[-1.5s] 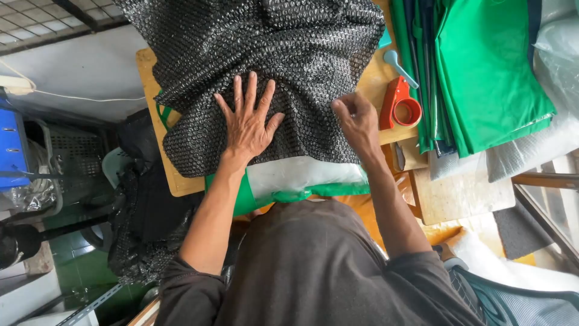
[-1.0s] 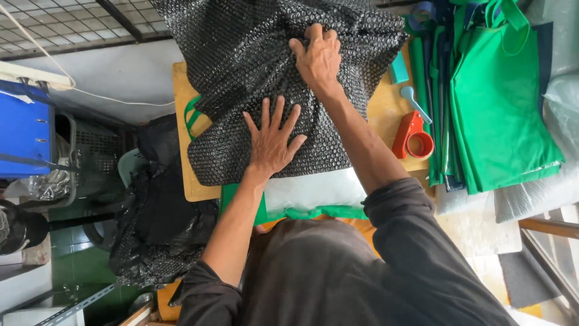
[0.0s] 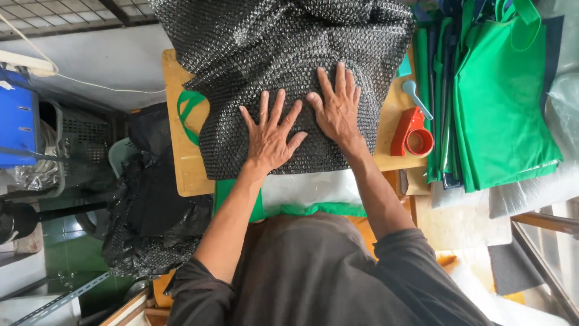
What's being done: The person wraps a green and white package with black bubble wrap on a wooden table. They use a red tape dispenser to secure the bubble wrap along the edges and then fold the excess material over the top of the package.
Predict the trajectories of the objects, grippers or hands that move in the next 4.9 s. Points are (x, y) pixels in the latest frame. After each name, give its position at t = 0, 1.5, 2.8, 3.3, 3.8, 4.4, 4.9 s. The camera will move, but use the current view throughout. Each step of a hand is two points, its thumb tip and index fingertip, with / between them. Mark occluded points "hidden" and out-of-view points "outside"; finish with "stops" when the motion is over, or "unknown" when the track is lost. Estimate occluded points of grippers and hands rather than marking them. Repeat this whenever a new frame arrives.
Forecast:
black bubble wrap sheet: (285, 81) (294, 94) (292, 98) (294, 100) (291, 101) (284, 90) (285, 90)
left hand: (306, 134)/(301, 102) (204, 155)/(200, 158) (207, 152)/(201, 156) (200, 151)/(196, 153) (199, 151)/(189, 150) (238, 162)/(238, 168) (233, 153)/(231, 157)
right hand: (309, 95)/(321, 69) (380, 134)/(381, 140) (371, 139)/(371, 147) (378, 142)/(378, 150) (371, 140)/(371, 148) (358, 132)/(356, 140) (355, 134)/(353, 141)

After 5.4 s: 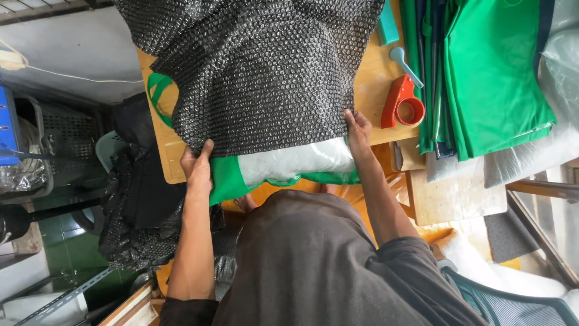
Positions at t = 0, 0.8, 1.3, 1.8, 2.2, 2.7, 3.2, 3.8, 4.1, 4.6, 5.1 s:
red tape dispenser: (402, 104) (402, 104) (402, 104) (402, 104) (402, 104) (403, 103) (353, 170) (317, 185) (312, 190) (306, 188) (308, 182)
left hand: (212, 138)/(205, 136) (175, 148)/(174, 152) (179, 148)/(176, 149) (143, 157)/(146, 168) (293, 134)/(287, 104) (293, 140)/(286, 108) (284, 136)/(298, 118) (293, 148)/(298, 141) (298, 153)/(293, 143) (287, 148)/(277, 137) (295, 158)/(283, 137)
right hand: (345, 108)/(344, 116) (362, 109)/(362, 110) (362, 110)/(362, 111) (381, 113)/(387, 106) (315, 127)/(314, 110) (389, 118)/(398, 118) (350, 186)/(349, 180) (314, 204)/(318, 201) (314, 209)/(321, 205) (304, 213)/(318, 200) (300, 207)/(317, 201)

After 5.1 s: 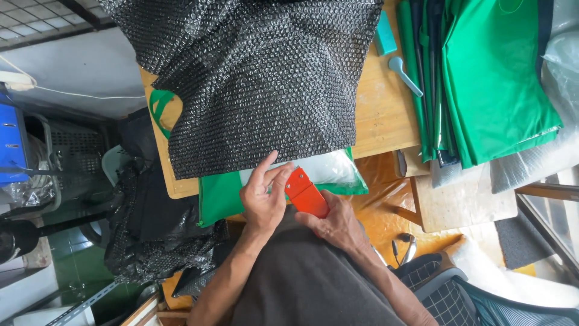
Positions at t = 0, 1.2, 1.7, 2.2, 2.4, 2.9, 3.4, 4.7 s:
red tape dispenser: (306, 194) (385, 134) (402, 117) (402, 126) stops
left hand: (290, 171)/(278, 151) (316, 177)/(310, 145) (237, 162)/(275, 144) (229, 176)/(267, 154) (238, 185)/(262, 156) (262, 183)/(214, 157) (230, 178)/(236, 163) (244, 166)/(234, 156)
right hand: (298, 220)/(316, 213) (364, 145)/(384, 152) (378, 131)/(402, 125) (288, 170)/(291, 163) (290, 174)/(293, 173) (290, 168)/(293, 170) (255, 170)/(255, 165) (254, 165)/(255, 162)

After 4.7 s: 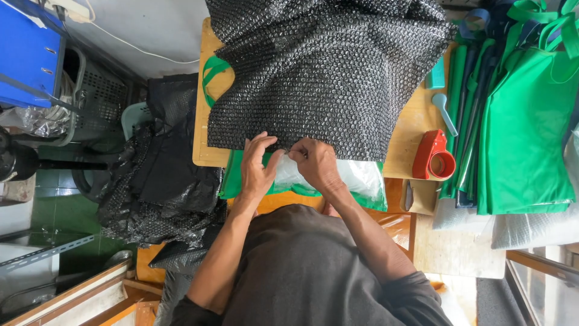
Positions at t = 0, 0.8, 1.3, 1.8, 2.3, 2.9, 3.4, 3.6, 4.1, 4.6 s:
left hand: (283, 151)/(277, 138) (282, 151)/(281, 141) (280, 147)/(280, 143) (280, 145)/(279, 142) (282, 146)/(279, 142) (276, 144)/(279, 140) (271, 147)/(277, 139) (275, 147)/(278, 140) (282, 148)/(278, 141) (282, 150)/(279, 141)
right hand: (290, 153)/(292, 150) (292, 157)/(311, 138) (288, 151)/(313, 138) (288, 161)/(313, 139) (284, 182)/(287, 151) (272, 198)/(276, 164) (279, 153)/(293, 137) (279, 150)/(299, 128) (292, 150)/(301, 132) (292, 160)/(300, 130)

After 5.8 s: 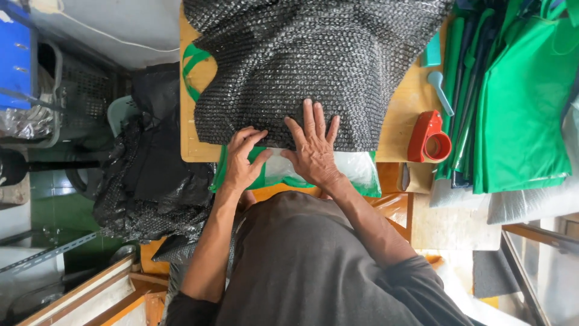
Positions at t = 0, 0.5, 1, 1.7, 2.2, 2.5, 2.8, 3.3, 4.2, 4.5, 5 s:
black bubble wrap sheet: (297, 68) (306, 66) (306, 65) (309, 65) (302, 67) (312, 68) (312, 64) (310, 64) (328, 61) (323, 67) (323, 67)
red tape dispenser: (429, 139) (429, 139) (429, 139) (429, 139) (429, 139) (429, 139) (429, 139) (429, 139) (422, 169) (381, 185) (358, 195)
left hand: (272, 151)/(266, 131) (271, 151)/(268, 131) (270, 151)/(265, 131) (268, 151)/(265, 133) (283, 144)/(275, 123) (379, 161)/(386, 145) (373, 159)/(378, 142) (366, 162)/(374, 148) (394, 155)/(394, 130) (356, 128)/(367, 135) (352, 153)/(352, 144)
right hand: (281, 154)/(288, 119) (350, 148)/(370, 126) (376, 146)/(375, 146) (376, 136)/(380, 138) (376, 144)/(379, 145) (376, 143)/(379, 144) (368, 152)/(376, 150) (363, 154)/(373, 152) (424, 175)/(415, 177) (381, 194)/(375, 198) (360, 206)/(356, 209)

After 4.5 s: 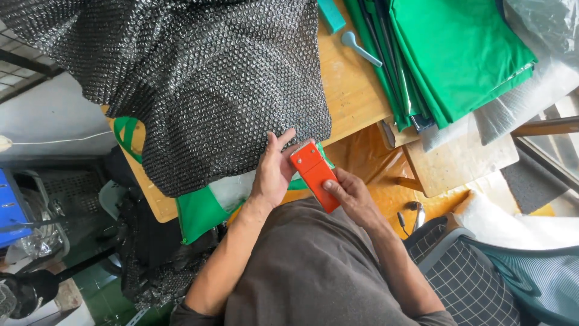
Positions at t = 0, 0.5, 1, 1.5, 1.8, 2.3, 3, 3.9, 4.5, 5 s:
red tape dispenser: (316, 175) (303, 191) (300, 193) (302, 191) (301, 192) (300, 190) (298, 193) (306, 189) (357, 105) (369, 97)
left hand: (268, 134)/(294, 129) (281, 156)/(284, 144) (281, 159)/(280, 145) (280, 158)/(275, 143) (275, 154)/(271, 137) (279, 159)/(275, 140) (266, 152)/(259, 134) (300, 170)/(302, 149) (244, 148)/(231, 109) (222, 165)/(226, 120)
right hand: (321, 183)/(320, 187) (310, 201)/(312, 204) (307, 200)/(311, 204) (301, 216)/(315, 203) (300, 217)/(315, 206) (296, 212)/(311, 204) (298, 219)/(310, 207) (292, 205)/(303, 199) (344, 121)/(360, 118) (323, 120)/(324, 109)

